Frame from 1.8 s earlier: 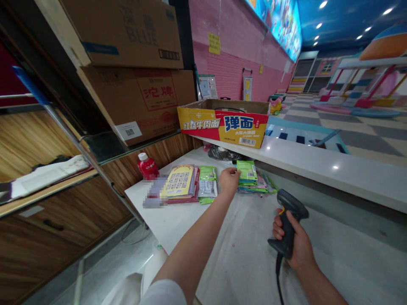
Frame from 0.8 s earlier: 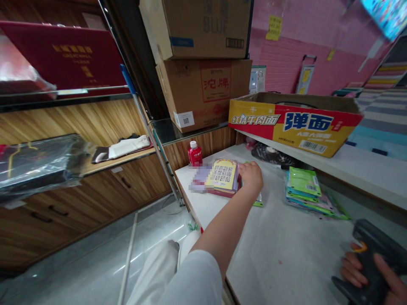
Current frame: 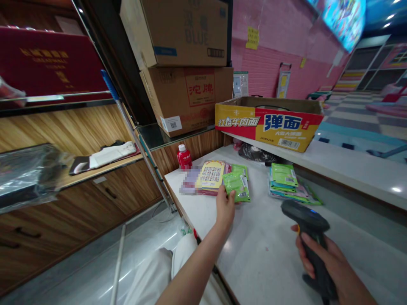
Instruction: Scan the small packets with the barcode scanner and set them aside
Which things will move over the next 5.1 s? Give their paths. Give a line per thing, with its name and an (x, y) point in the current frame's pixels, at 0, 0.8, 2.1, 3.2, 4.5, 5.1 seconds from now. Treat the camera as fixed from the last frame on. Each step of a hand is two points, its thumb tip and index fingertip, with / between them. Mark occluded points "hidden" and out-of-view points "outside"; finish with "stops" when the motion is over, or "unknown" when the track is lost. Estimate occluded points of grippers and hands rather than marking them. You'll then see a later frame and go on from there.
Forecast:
barcode scanner: (312, 237) (300, 242) (366, 230) (350, 231) (400, 235) outside
green packet: (236, 186) (239, 189) (324, 222) (346, 235) stops
silver packet: (240, 182) (240, 182) (240, 182) (253, 188) (284, 210) (338, 219)
left hand: (234, 191)/(231, 188) (235, 194)/(231, 193) (293, 229)/(298, 218) (247, 194)/(245, 181) (266, 198)/(260, 198) (295, 224)/(297, 215)
right hand: (299, 233)/(295, 229) (287, 243)/(285, 240) (345, 218)/(339, 219) (330, 222)/(327, 224) (373, 225)/(363, 221) (390, 221)/(377, 218)

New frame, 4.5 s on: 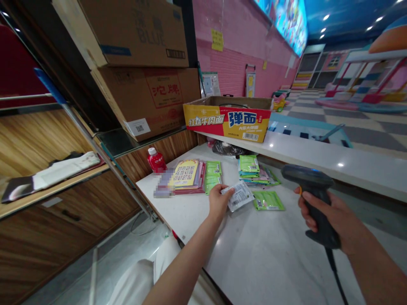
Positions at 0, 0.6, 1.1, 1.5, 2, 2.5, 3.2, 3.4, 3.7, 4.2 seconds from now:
barcode scanner: (315, 197) (322, 192) (318, 195) (312, 195) (291, 207) (277, 216) (303, 200) (321, 195) (326, 193) (320, 196)
silver packet: (238, 195) (271, 193) (271, 195) (271, 195) (271, 195) (271, 195) (271, 195) (271, 195) (271, 195) hidden
green packet: (213, 181) (213, 181) (212, 179) (219, 179) (221, 184) (217, 184) (230, 194) (251, 192) (274, 195) (273, 194)
left hand: (234, 189)/(230, 190) (259, 207)/(261, 199) (231, 195)/(226, 184) (223, 188)/(220, 187) (216, 186)/(217, 186) (212, 186)/(212, 188) (226, 187)/(224, 189) (250, 196)/(245, 187) (262, 193)/(259, 188) (253, 196)/(253, 189)
right hand: (298, 193)/(297, 192) (308, 187)/(305, 188) (302, 190)/(302, 190) (296, 192)/(296, 192) (278, 206)/(278, 206) (265, 221)/(266, 220) (286, 199)/(288, 199) (303, 191)/(302, 190) (309, 190)/(306, 189) (302, 191)/(300, 190)

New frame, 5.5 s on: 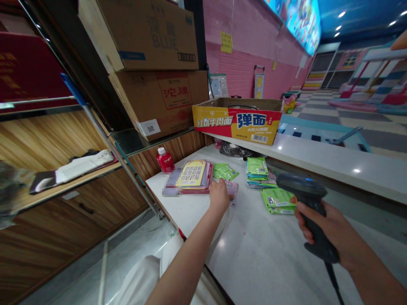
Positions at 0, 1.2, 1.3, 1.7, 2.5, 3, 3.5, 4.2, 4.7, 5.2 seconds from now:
barcode scanner: (309, 205) (281, 217) (281, 217) (285, 214) (330, 200) (326, 199) (318, 200) (289, 212) (275, 220) (276, 219)
pink packet: (230, 190) (214, 184) (213, 184) (213, 185) (280, 192) (279, 188) stops
green packet: (226, 172) (226, 172) (226, 172) (226, 172) (226, 172) (226, 172) (230, 168) (223, 185) (215, 187) (214, 187)
left hand: (231, 198)/(222, 184) (210, 187)/(211, 185) (210, 187)/(211, 185) (213, 187)/(211, 184) (273, 192)/(267, 191) (254, 186)/(256, 187) (232, 175)/(225, 168) (217, 183)/(215, 184) (208, 187)/(206, 189) (207, 186)/(205, 189)
right hand: (292, 201)/(293, 202) (268, 220)/(269, 223) (268, 221)/(269, 224) (271, 215)/(273, 219) (313, 195)/(310, 195) (308, 194)/(306, 195) (302, 195)/(300, 196) (275, 215)/(274, 214) (264, 224)/(263, 224) (265, 224)/(265, 225)

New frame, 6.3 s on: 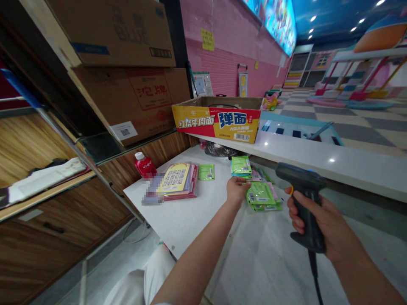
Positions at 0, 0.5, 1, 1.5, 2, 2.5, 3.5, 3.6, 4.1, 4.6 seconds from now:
barcode scanner: (305, 197) (303, 195) (304, 195) (303, 196) (298, 198) (298, 199) (259, 219) (254, 221) (255, 223) (280, 208)
green packet: (260, 192) (263, 208) (260, 201) (266, 189) (267, 189) (258, 195) stops
green packet: (206, 172) (206, 172) (206, 172) (206, 172) (206, 172) (206, 171) (196, 187) (196, 188) (196, 189) (202, 189)
left hand: (251, 184)/(245, 182) (265, 222)/(259, 198) (256, 205)/(252, 190) (263, 195)/(259, 191) (268, 204)/(263, 192) (218, 182)/(212, 175) (195, 193)/(193, 187) (195, 195)/(192, 189) (193, 195)/(193, 191) (207, 198)/(201, 188)
right hand: (291, 192)/(287, 192) (289, 192)/(288, 192) (290, 191)/(288, 192) (289, 192)/(288, 193) (283, 194)/(283, 196) (283, 195)/(283, 197) (247, 225)/(248, 223) (243, 230)/(243, 226) (243, 228)/(245, 230) (265, 208)/(267, 209)

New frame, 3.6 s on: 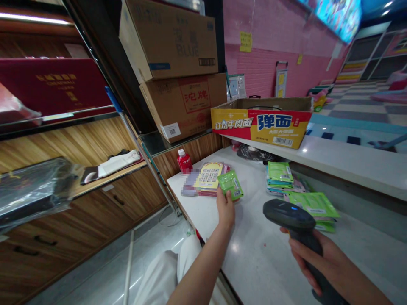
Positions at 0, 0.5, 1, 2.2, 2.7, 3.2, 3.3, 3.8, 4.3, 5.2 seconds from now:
barcode scanner: (299, 231) (301, 233) (339, 223) (386, 221) (356, 225) (273, 206) (261, 203) (262, 203) (264, 206) (263, 206)
green packet: (230, 186) (231, 186) (240, 187) (321, 202) (301, 197) stops
yellow sticker sheet pack: (208, 175) (208, 175) (208, 175) (208, 175) (208, 175) (208, 175) (206, 178) (204, 175) (200, 168) (207, 167)
left hand: (228, 191)/(226, 186) (227, 192)/(227, 188) (241, 197)/(235, 187) (292, 201)/(292, 196) (243, 195)/(245, 191) (191, 185)/(189, 182) (195, 186)/(190, 181) (202, 181)/(197, 182) (200, 184)/(199, 183) (209, 186)/(208, 183)
right hand: (286, 237)/(283, 233) (287, 235)/(287, 237) (318, 219)/(318, 222) (358, 211)/(350, 210) (334, 222)/(334, 224) unknown

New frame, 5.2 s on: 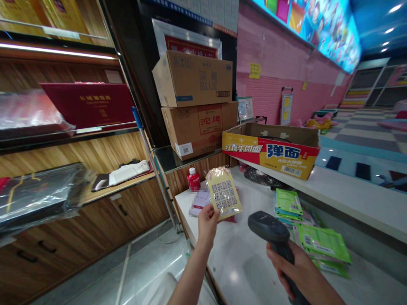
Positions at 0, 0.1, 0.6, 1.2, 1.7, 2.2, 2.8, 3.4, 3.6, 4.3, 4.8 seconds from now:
barcode scanner: (277, 240) (277, 239) (341, 235) (345, 232) (341, 234) (335, 235) (296, 240) (280, 242) (280, 243) (280, 243) (350, 232)
yellow sticker sheet pack: (224, 193) (225, 194) (253, 231) (275, 246) (282, 257) stops
purple sticker sheet pack: hidden hidden (222, 195) (222, 195) (222, 195) (219, 197) (215, 189) (214, 187) (214, 187) (221, 190) (260, 242)
left hand: (222, 209)/(221, 206) (224, 210)/(222, 207) (239, 232)/(238, 231) (263, 289)/(265, 252) (259, 250)/(256, 236) (212, 207)/(203, 199) (215, 205)/(210, 202) (213, 206)/(211, 204) (213, 207)/(212, 204) (222, 209)/(218, 206) (251, 255)/(245, 248)
right hand: (265, 247)/(269, 252) (266, 245)/(270, 249) (319, 228)/(318, 228) (323, 226)/(321, 223) (318, 229)/(319, 228) (312, 233)/(312, 231) (280, 243)/(284, 247) (268, 250)/(268, 250) (267, 251)/(268, 251) (265, 248)/(267, 250) (326, 227)/(324, 224)

